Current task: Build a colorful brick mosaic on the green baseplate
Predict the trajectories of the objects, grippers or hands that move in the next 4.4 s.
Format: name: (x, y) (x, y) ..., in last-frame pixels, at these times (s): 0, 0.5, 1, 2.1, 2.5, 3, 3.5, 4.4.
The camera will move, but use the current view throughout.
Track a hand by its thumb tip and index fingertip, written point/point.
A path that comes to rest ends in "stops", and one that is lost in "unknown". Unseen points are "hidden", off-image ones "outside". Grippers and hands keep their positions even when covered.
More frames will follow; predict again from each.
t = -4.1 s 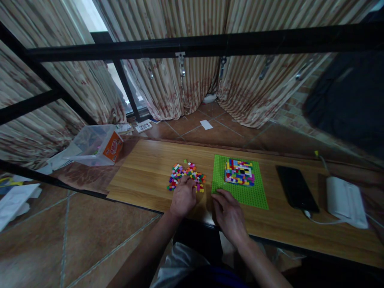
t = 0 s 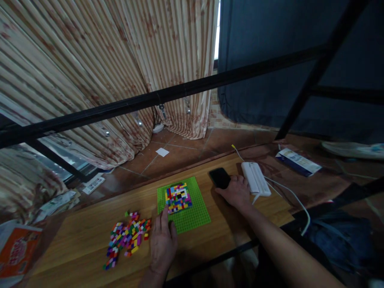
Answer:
left hand: (171, 223)/(168, 205) (171, 222)/(168, 205) (171, 222)/(169, 205) (171, 223)/(169, 206) (171, 223)/(169, 206) (171, 223)/(169, 206) (171, 224)/(169, 206) (162, 258)/(159, 237)
right hand: (218, 188)/(232, 179) (219, 186)/(232, 176) (234, 194)/(232, 191) (232, 202)/(236, 180) (230, 198)/(239, 178) (233, 192)/(243, 175) (232, 190)/(242, 173) (193, 242)/(188, 237)

